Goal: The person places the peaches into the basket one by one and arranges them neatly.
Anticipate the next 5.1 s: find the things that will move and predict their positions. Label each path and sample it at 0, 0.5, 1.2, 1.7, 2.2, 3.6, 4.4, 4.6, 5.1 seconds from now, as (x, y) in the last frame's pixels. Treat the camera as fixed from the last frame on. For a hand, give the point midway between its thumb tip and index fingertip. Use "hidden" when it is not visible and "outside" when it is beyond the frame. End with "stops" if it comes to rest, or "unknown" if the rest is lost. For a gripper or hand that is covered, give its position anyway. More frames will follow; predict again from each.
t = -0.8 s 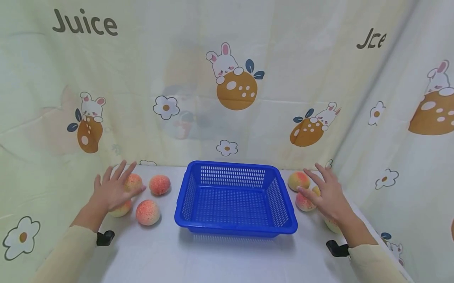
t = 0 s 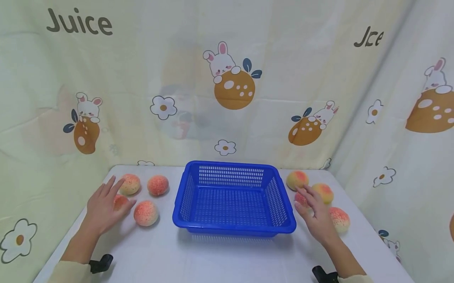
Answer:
pink speckled peach: (118, 204) (118, 204) (118, 204) (117, 206) (116, 206) (117, 203) (123, 198) (127, 196) (136, 190)
left hand: (141, 188) (136, 192) (134, 195) (129, 196) (128, 198) (129, 197) (135, 192) (139, 190) (148, 185)
right hand: (300, 193) (300, 199) (296, 201) stops

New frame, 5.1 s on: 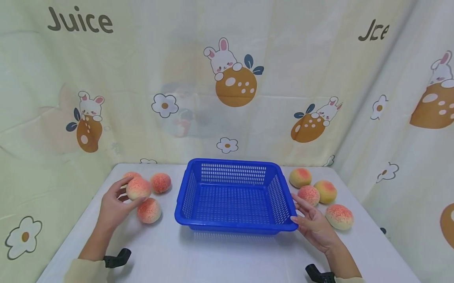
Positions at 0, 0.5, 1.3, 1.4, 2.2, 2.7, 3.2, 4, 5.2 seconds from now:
pink speckled peach: (138, 189) (151, 185) (169, 175) (171, 174) (188, 167) (198, 165) (207, 163) (224, 164) (244, 170)
left hand: (150, 183) (162, 179) (179, 172) (182, 170) (198, 163) (208, 161) (216, 160) (233, 161) (253, 166)

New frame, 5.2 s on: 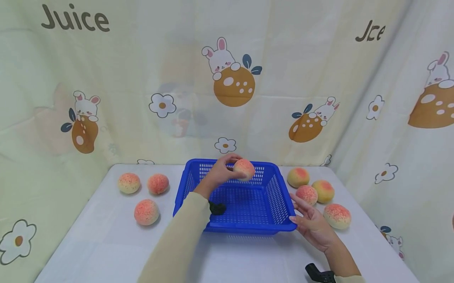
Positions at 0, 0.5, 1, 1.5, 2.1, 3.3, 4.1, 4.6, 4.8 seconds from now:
pink speckled peach: (243, 171) (250, 175) (256, 180) (262, 185) (260, 187) stops
left hand: (251, 166) (258, 170) (262, 175) (269, 180) (266, 183) (265, 182) (261, 175) (256, 174) (253, 175)

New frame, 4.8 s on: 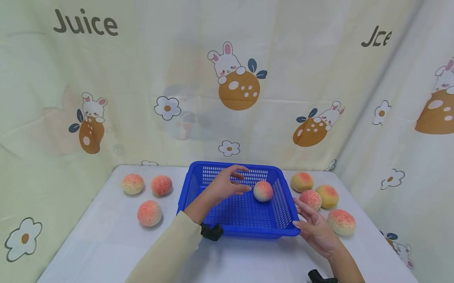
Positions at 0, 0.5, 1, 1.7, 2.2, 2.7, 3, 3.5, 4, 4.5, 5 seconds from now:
left hand: (256, 178) (246, 180) (234, 184) (208, 190) (182, 193) (166, 195) (159, 196) (155, 200) (158, 204) (160, 207) (162, 206)

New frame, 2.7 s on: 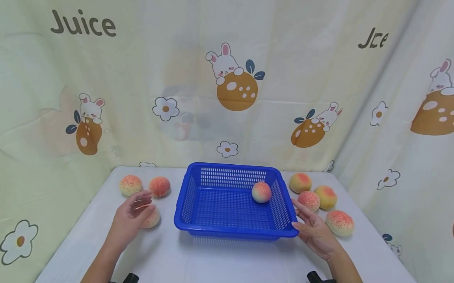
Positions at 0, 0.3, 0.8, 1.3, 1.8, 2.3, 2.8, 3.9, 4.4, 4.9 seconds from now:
left hand: (164, 196) (157, 197) (153, 201) (156, 205) (158, 208) (160, 207) (161, 207) (161, 207) (161, 206) (162, 203)

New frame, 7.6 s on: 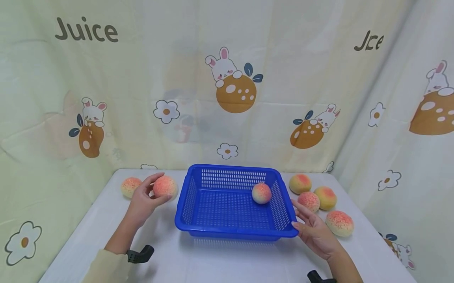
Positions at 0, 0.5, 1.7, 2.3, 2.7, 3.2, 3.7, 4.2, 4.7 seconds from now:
pink speckled peach: (165, 188) (174, 185) (192, 177) (203, 173) (210, 170) (218, 169) (225, 170) (229, 172) (232, 176)
left hand: (177, 182) (185, 178) (203, 172) (213, 168) (220, 165) (227, 165) (235, 166) (239, 168) (241, 172)

